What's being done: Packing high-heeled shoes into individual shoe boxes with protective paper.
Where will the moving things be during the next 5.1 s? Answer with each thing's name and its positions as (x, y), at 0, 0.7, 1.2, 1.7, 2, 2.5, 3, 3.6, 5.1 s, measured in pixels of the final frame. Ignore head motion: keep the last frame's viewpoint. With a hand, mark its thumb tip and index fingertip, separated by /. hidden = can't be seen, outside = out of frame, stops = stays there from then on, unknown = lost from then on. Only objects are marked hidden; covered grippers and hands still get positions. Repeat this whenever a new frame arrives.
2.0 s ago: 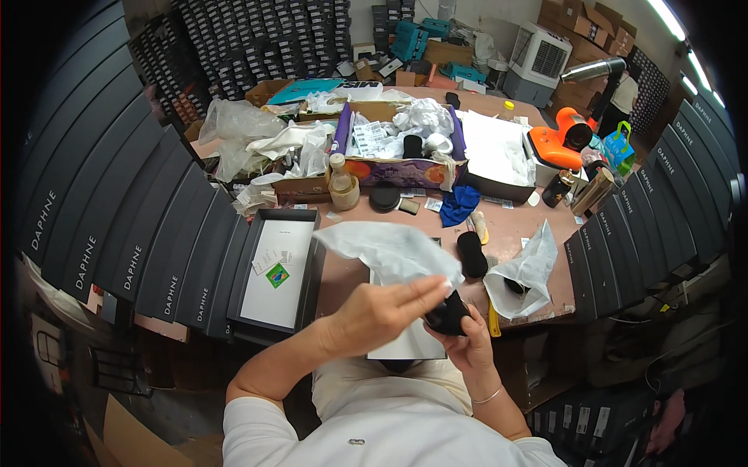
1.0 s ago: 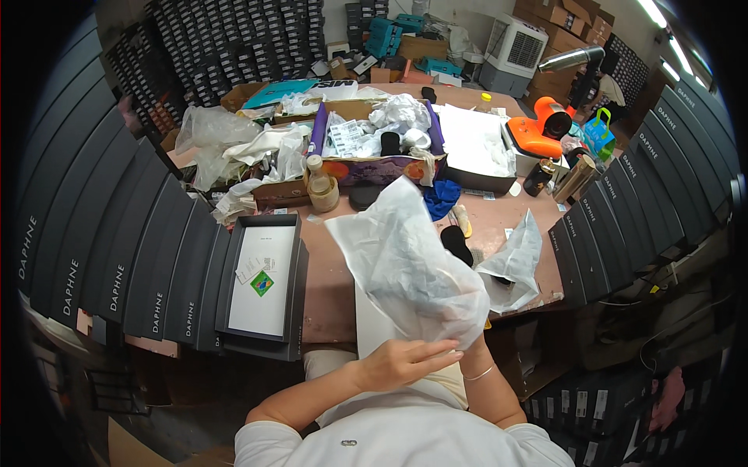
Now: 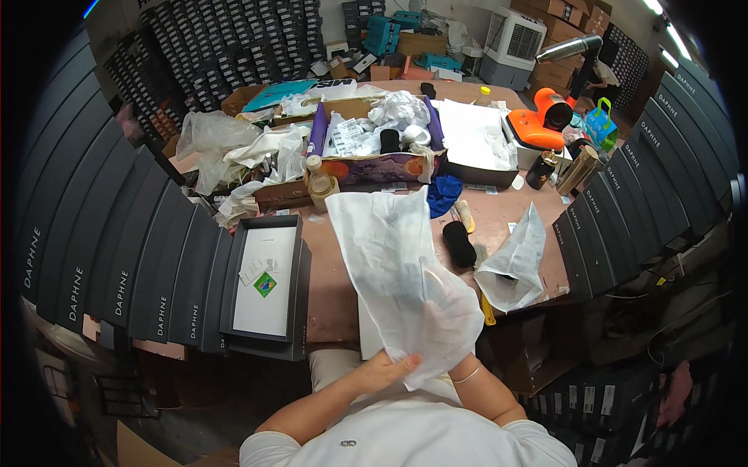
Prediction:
black high-heeled shoe: (407, 280) (300, 241) hidden hidden hidden hidden hidden hidden hidden
white protective shoe bag: (403, 280) (300, 237) (511, 277) (374, 319) (366, 310) (378, 328) (378, 328) (378, 328) hidden
shoe wrapped in a white bag: (514, 265) (514, 265) (514, 265) (514, 265) (514, 265) (514, 265) (506, 270) (403, 271) (371, 287)
gray shoe box base: (374, 327) (374, 327) (374, 327) (374, 327) (386, 290) (387, 297) stops
white paper tags: (257, 271) (257, 271) (257, 271) (257, 271) (257, 271) (257, 271) (257, 271) (257, 271) (276, 272)
white tissue paper sheet: hidden (399, 280) (402, 314) (381, 242) (380, 296) (411, 300) (392, 297) hidden hidden
left hand: (414, 359)/(422, 340) (339, 283)/(328, 265) (405, 309)/(422, 294) (353, 229)/(352, 222) (384, 316)/(386, 313) (411, 291)/(413, 280) (464, 269)/(496, 289) (381, 267)/(368, 248) (323, 314)/(315, 307)
right hand: (428, 322)/(427, 291) (412, 347)/(406, 304) (535, 315)/(515, 293) (387, 334)/(390, 318) (387, 343)/(400, 316) (517, 276)/(514, 253) (509, 290)/(502, 275) (420, 316)/(431, 279) (295, 283)/(290, 261)

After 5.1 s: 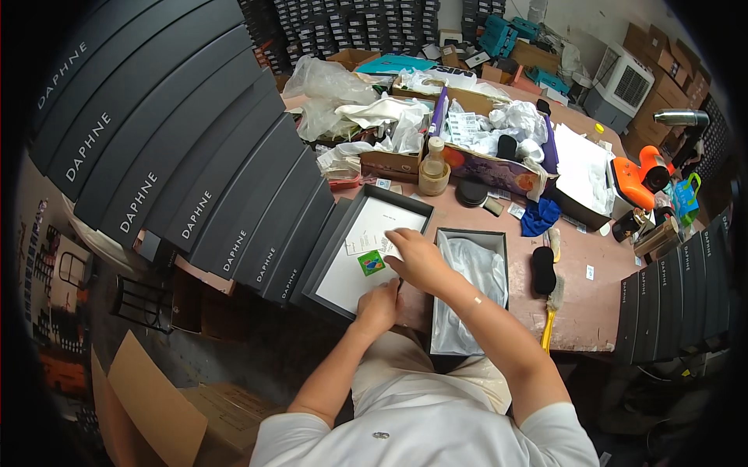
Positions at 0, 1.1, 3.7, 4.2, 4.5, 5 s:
gray shoe box lid: (368, 253) (408, 228) hidden hidden hidden hidden
white paper tags: (368, 242) (468, 287) hidden hidden hidden hidden
gray shoe box lid: hidden (360, 244) (358, 261) (460, 295) (483, 273) (375, 285)
gray shoe box base: hidden hidden (365, 282) (461, 308) (483, 295) (483, 295)
left hand: (400, 297)/(394, 287) (396, 272)/(402, 264) (331, 270)/(311, 260) (425, 301)/(426, 308) (432, 300)/(420, 274) (437, 304)/(431, 274)
right hand: (387, 258)/(389, 235) (498, 292)/(505, 273) (409, 307)/(415, 288) (498, 317)/(492, 327) (524, 294)/(508, 283) (451, 325)/(462, 319)

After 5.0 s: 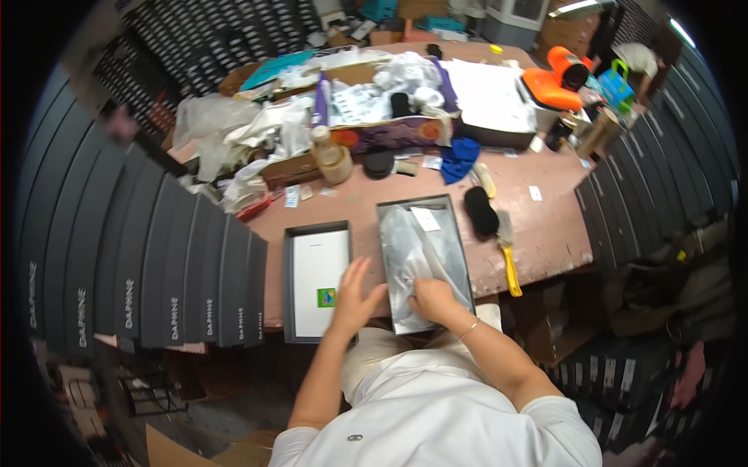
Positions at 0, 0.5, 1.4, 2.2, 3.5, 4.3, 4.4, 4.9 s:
black high-heeled shoe: (411, 257) (413, 295) (366, 305) (454, 270) (375, 307) (358, 293) (363, 291) (380, 311)
white protective shoe bag: (411, 259) (423, 283) (378, 286) (318, 256) (303, 270) stops
crumpled white paper stuffing: hidden hidden hidden (417, 261) (377, 290) (404, 297) (407, 298) (424, 303)
left hand: (383, 287)/(366, 260) (383, 240)/(364, 228) (316, 266)/(339, 251) (281, 250)/(273, 239) (331, 291)/(369, 280) (321, 279)/(362, 281) (322, 279)/(362, 271) (327, 265)/(355, 265)
right hand: (411, 300)/(420, 290) (446, 281)/(434, 276) (431, 252)/(417, 236) (517, 259)/(507, 249) (390, 306)/(394, 289) (419, 276)/(416, 261) (374, 311)/(375, 284) (332, 294)/(347, 295)

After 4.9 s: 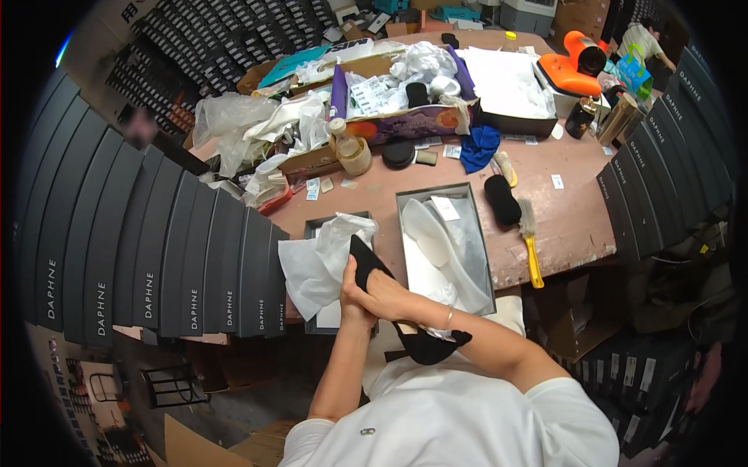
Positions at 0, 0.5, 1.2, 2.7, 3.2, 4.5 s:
black high-heeled shoe: (395, 304) (404, 308) (395, 326) (385, 295) (339, 269) (339, 269)
white protective shoe bag: (444, 249) (444, 249) (444, 249) (444, 249) (441, 248) (485, 280)
crumpled white paper stuffing: (438, 292) (438, 292) (438, 292) (389, 279) (349, 263) (349, 263)
left hand: (342, 260)/(370, 259) (346, 277)/(378, 276) (362, 296)/(405, 292) (375, 297)/(405, 289) (394, 262)/(391, 244) (436, 284)/(439, 271)
right hand: (346, 288)/(363, 289) (342, 292)/(358, 295) (441, 256)/(434, 249) (387, 287)/(402, 274) (444, 217)/(446, 212) (491, 262)/(482, 253)

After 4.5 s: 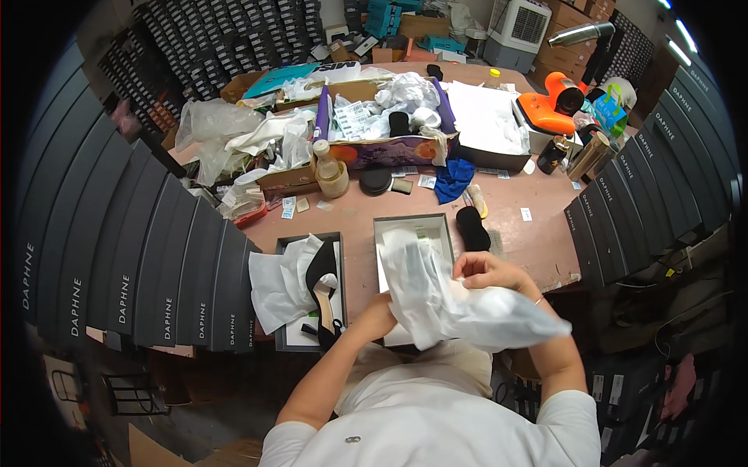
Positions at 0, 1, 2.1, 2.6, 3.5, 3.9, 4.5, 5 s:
black high-heeled shoe: (467, 306) (422, 315) (364, 304) (376, 310) (373, 328) (354, 323) (353, 317) (373, 331)
white protective shoe bag: (462, 304) (396, 352) (429, 260) stops
white toe insert: hidden hidden (354, 282) hidden hidden hidden hidden (408, 251)
left hand: (410, 307)/(411, 295) (383, 353)/(387, 323) (335, 292)/(366, 289) (345, 300)/(376, 298) (334, 269)/(347, 261) (324, 292)/(328, 273) (333, 282)/(334, 265) (341, 315)/(374, 307)
right hand: (465, 287)/(457, 280) (443, 317)/(409, 270) (399, 295)/(397, 275) (376, 301)/(376, 296) (333, 321)/(353, 313) (319, 335)/(332, 313) (347, 342)/(341, 323) (410, 260)/(405, 249)

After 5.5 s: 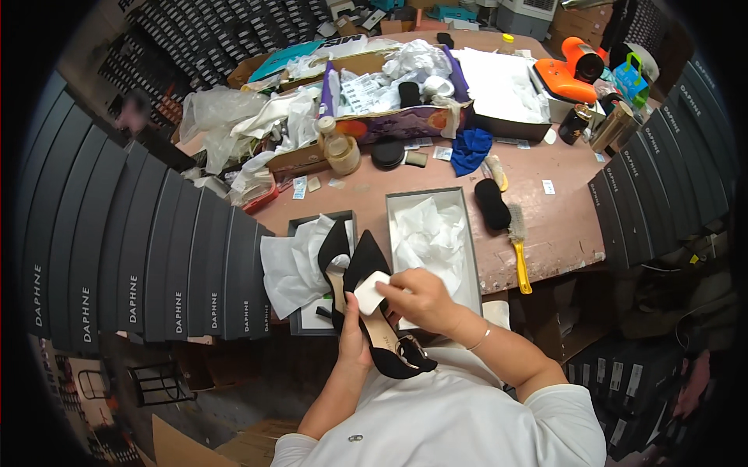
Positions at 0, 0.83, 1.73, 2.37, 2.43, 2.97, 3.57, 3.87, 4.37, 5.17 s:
black high-heeled shoe: (335, 271) (335, 271) (335, 271) (335, 271) (315, 279) (280, 262) (351, 285) (357, 285) (321, 267) (321, 267)
black high-heeled shoe: (379, 309) (381, 303) (392, 289) (434, 265) (435, 272) (435, 212) (408, 259) (405, 263) (379, 241) (355, 295)
crumpled white paper stuffing: hidden (413, 249) (391, 273) (429, 244) (431, 256) hidden hidden hidden hidden hidden
left hand: (346, 293)/(377, 285) (378, 301)/(382, 288) (359, 283)/(413, 285) (355, 294)/(364, 277) (339, 297)/(350, 281) (345, 280)/(350, 268) (361, 276)/(381, 273) (350, 253)/(375, 254) (320, 261)/(357, 253) (346, 282)/(308, 249)
right hand: (393, 303)/(381, 284) (412, 268)/(406, 257) (398, 270)/(401, 214) (451, 285)/(427, 279) (450, 287)/(428, 281) (432, 262)/(427, 248) (411, 257)/(392, 266) (404, 236)/(381, 252) (386, 282)/(379, 275) (406, 363)/(388, 297)

